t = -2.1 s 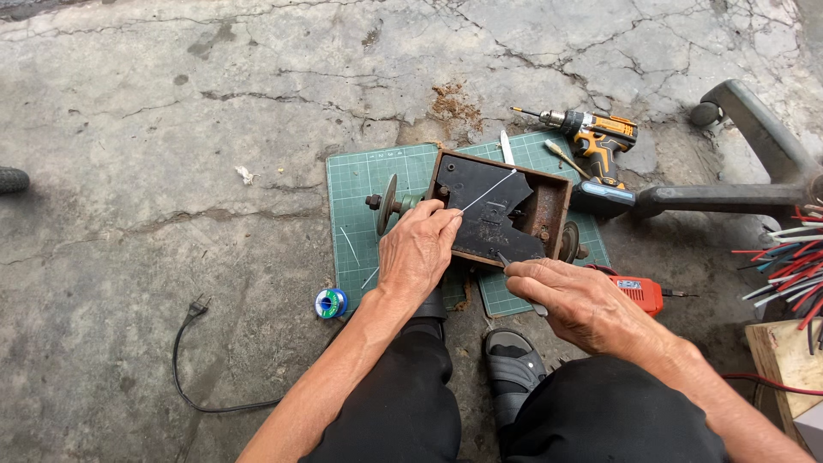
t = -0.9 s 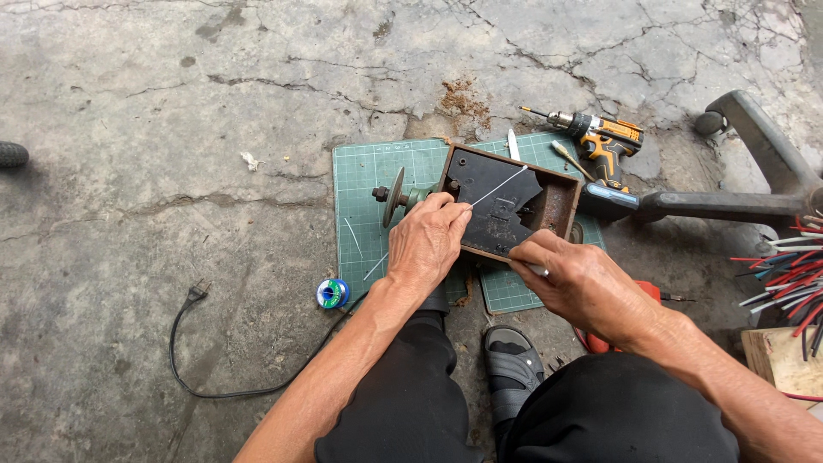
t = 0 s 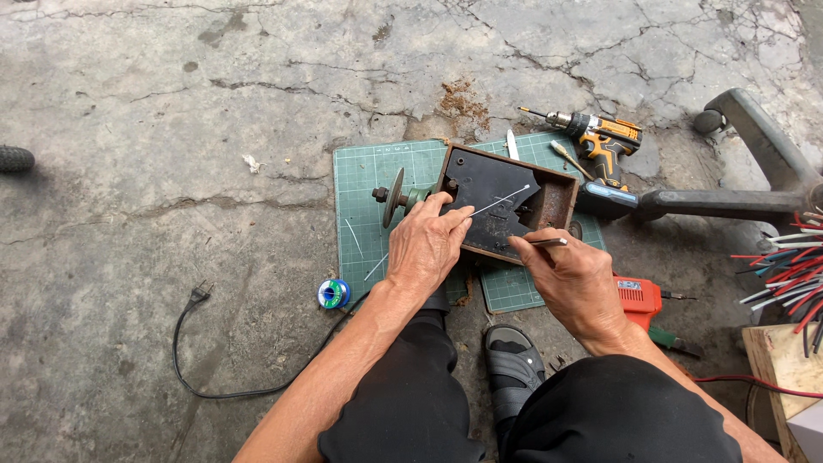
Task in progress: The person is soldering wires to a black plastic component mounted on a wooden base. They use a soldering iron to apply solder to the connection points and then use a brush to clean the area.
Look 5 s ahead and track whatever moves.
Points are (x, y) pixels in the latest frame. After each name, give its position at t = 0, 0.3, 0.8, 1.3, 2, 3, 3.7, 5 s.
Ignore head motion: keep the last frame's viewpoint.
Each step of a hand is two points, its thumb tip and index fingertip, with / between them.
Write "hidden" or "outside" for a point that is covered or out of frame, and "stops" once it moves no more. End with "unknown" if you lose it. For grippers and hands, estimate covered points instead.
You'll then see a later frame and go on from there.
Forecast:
black plastic cover plate: (491, 202) (490, 202) (490, 201) (491, 204) (492, 202) (503, 196) (493, 201) (525, 157)
white zip tie: (490, 206) (490, 207) (490, 206) (491, 214) (493, 210) (587, 224) (562, 232) (691, 213)
metal tweezers: (538, 243) (549, 244) (524, 256) (545, 255) (545, 269) hidden hidden hidden
left hand: (467, 221)/(470, 212) (467, 221)/(470, 212) (465, 221)/(470, 211) (464, 225)/(470, 214) (465, 224)/(471, 211) (520, 238)/(527, 235) (469, 224)/(451, 205) (492, 169)/(479, 177)
right hand: (518, 242)/(524, 244) (525, 236)/(545, 262) (513, 256)/(507, 246) (520, 255)/(522, 247) (528, 263)/(525, 256) (550, 265)/(541, 231) (533, 231)/(524, 238) (629, 215)/(609, 213)

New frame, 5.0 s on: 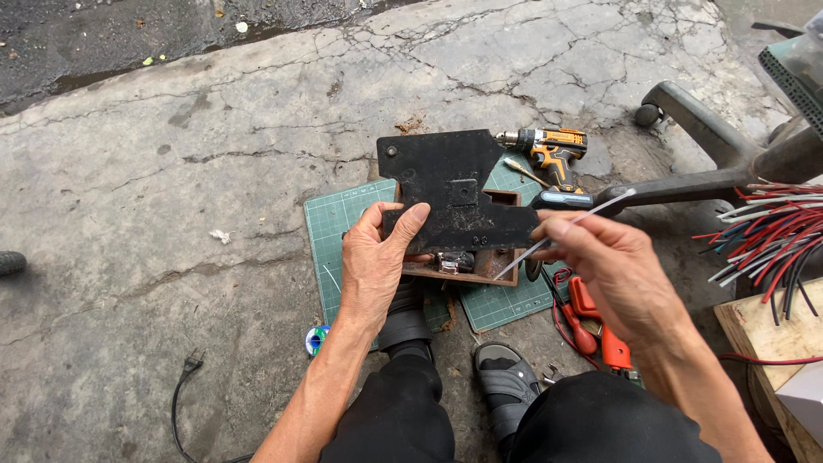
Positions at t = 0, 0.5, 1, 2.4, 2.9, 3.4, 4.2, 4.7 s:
black plastic cover plate: (449, 193) (454, 198) (448, 195) (449, 194) (508, 179) (500, 185) (538, 203) (542, 205)
white zip tie: (559, 231) (545, 240) (546, 241) (563, 315) (519, 302) stops
red soldering gun: (592, 305) (592, 305) (592, 305) (592, 305) (614, 300) (608, 300) (655, 369) (646, 354)
left hand: (422, 209)/(416, 216) (448, 236)/(459, 238) (445, 237)/(463, 244) (445, 235)/(453, 244) (497, 219)/(494, 230) (487, 221)/(492, 233) (512, 227)/(495, 250) (517, 229)/(500, 259)
right hand: (553, 228)/(538, 229) (537, 236)/(525, 232) (531, 237)/(520, 233) (556, 306)/(548, 314) (614, 332)/(632, 324) (600, 327)/(620, 316) (640, 337)/(599, 335) (630, 337)/(588, 325)

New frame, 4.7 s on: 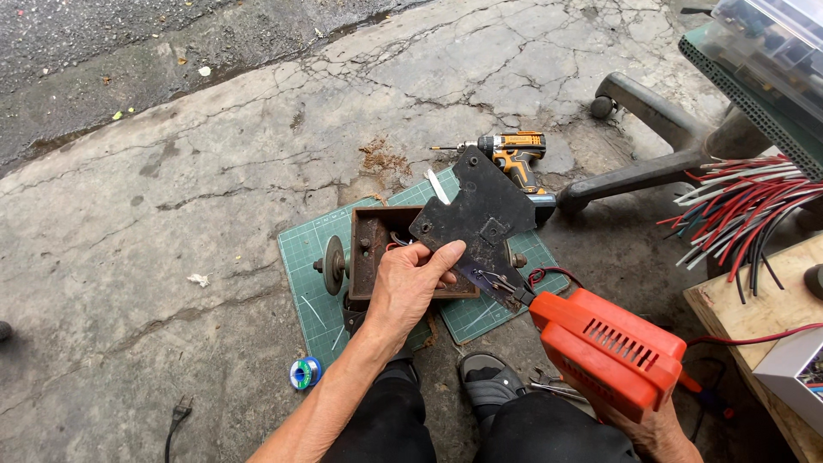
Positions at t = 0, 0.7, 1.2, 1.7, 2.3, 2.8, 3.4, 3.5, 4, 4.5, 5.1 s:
black plastic cover plate: (480, 219) (474, 221) (475, 228) (476, 232) (425, 213) (408, 210) (426, 214) (427, 211) (425, 209) stops
metal tweezers: (556, 390) (556, 390) (556, 390) (556, 390) (556, 390) (556, 390) (556, 390) (548, 388) (597, 339) (519, 295) (497, 277)
red soldering gun: (607, 351) (588, 349) (580, 344) (572, 351) (614, 330) (609, 277) (601, 277) stops
left hand: (460, 245)/(449, 276) (457, 248)/(447, 281) (457, 255)/(448, 289) (457, 257)/(447, 290) (412, 233)/(413, 258) (401, 246)/(397, 247) (422, 256)/(413, 255) (425, 256)/(412, 261) (427, 254)/(418, 254) stops
right hand: (604, 332)/(561, 324) (552, 358)/(552, 340) (578, 384)/(586, 350) (575, 383)/(584, 346) (601, 354)/(615, 347) (583, 317)/(586, 302) (556, 379)/(562, 363) (554, 396)/(556, 368) (594, 336)/(587, 325) (553, 267)/(558, 256) (536, 258)/(542, 248)

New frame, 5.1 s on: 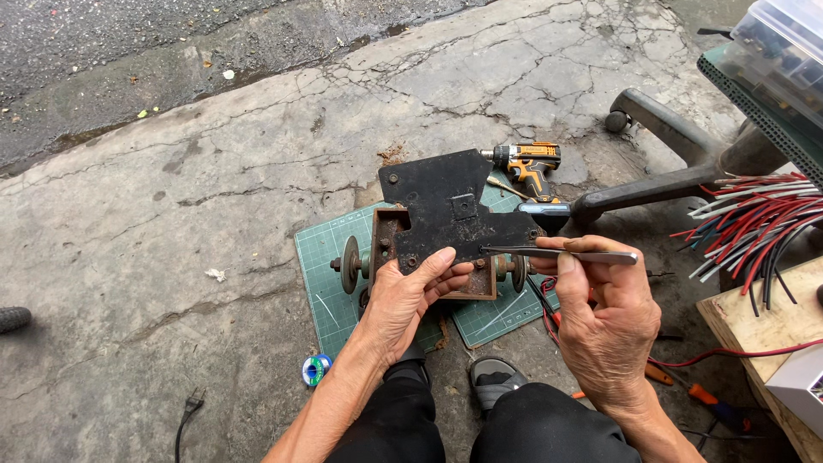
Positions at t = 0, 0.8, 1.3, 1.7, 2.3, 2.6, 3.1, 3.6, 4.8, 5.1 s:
black plastic cover plate: (449, 207) (460, 212) (461, 219) (458, 200) (389, 200) (388, 202) (377, 210) (380, 207) (401, 200) (393, 207)
white zip tie: (503, 310) (503, 310) (503, 310) (503, 310) (503, 310) (503, 310) (521, 327) (541, 346) (471, 264) (485, 272)
metal tweezers: (561, 255) (544, 284) (536, 292) (514, 271) hidden hidden hidden hidden hidden hidden
left hand: (451, 253)/(448, 255) (469, 262)/(476, 260) (465, 263)/(473, 269) (455, 241)/(463, 251) (393, 238)/(394, 248) (384, 237)/(392, 251) (373, 243)/(386, 253) (378, 239)/(394, 254) (390, 240)/(401, 237) (377, 238)/(387, 257)
right hand: (564, 258)/(570, 249) (527, 262)/(517, 254) (514, 267)/(505, 257) (498, 250)/(486, 241) (574, 387)/(593, 379) (513, 326)/(506, 317) (519, 322)/(515, 319) (553, 362)/(555, 359) (493, 288)/(478, 269) (503, 277)/(472, 260)

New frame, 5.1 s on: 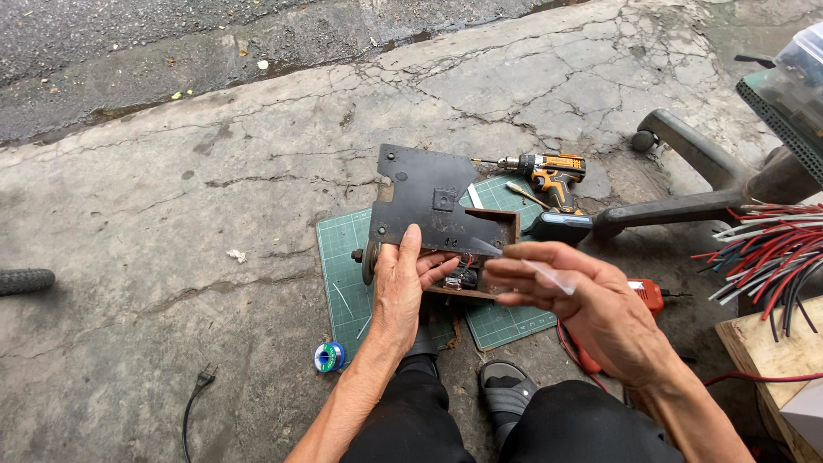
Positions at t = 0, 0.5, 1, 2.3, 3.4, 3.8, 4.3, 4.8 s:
white zip tie: (527, 264) (531, 237) (514, 245) (477, 246) (474, 246) (468, 248) stops
left hand: (411, 228)/(417, 248) (420, 228)/(426, 248) (422, 235)/(431, 232) (426, 228)/(438, 230) (420, 228)/(433, 229) (420, 228)/(432, 229) (427, 228)/(441, 233) (415, 227)/(433, 234)
right hand: (539, 273)/(507, 255) (539, 235)/(530, 234) (528, 246)/(514, 240) (482, 252)/(467, 242) (485, 261)/(485, 242) (485, 255)/(478, 245) (483, 255)/(474, 248) (538, 230)/(528, 223)

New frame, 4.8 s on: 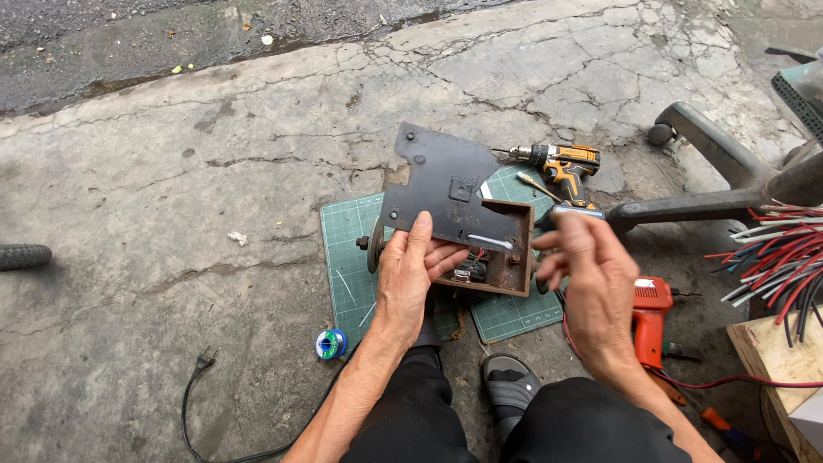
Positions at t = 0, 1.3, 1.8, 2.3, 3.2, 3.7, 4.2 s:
black plastic cover plate: (445, 186) (501, 200) (524, 193) (535, 212) (555, 221) (545, 214) (522, 225)
white zip tie: (480, 239) (527, 250) (491, 256) (497, 261) (503, 264) (495, 263) (492, 275)
left hand: (426, 216)/(443, 224) (485, 243)/(489, 255) (476, 253)/(473, 258) (476, 257)/(481, 251) (462, 264)/(469, 261) (464, 263)/(470, 261) (464, 262)/(465, 265)
right hand: (556, 224)/(544, 216) (543, 243)/(532, 236) (559, 243)/(546, 238) (578, 250)/(566, 244) (593, 261)/(583, 256) (581, 256)/(571, 251) (563, 263)/(549, 258)

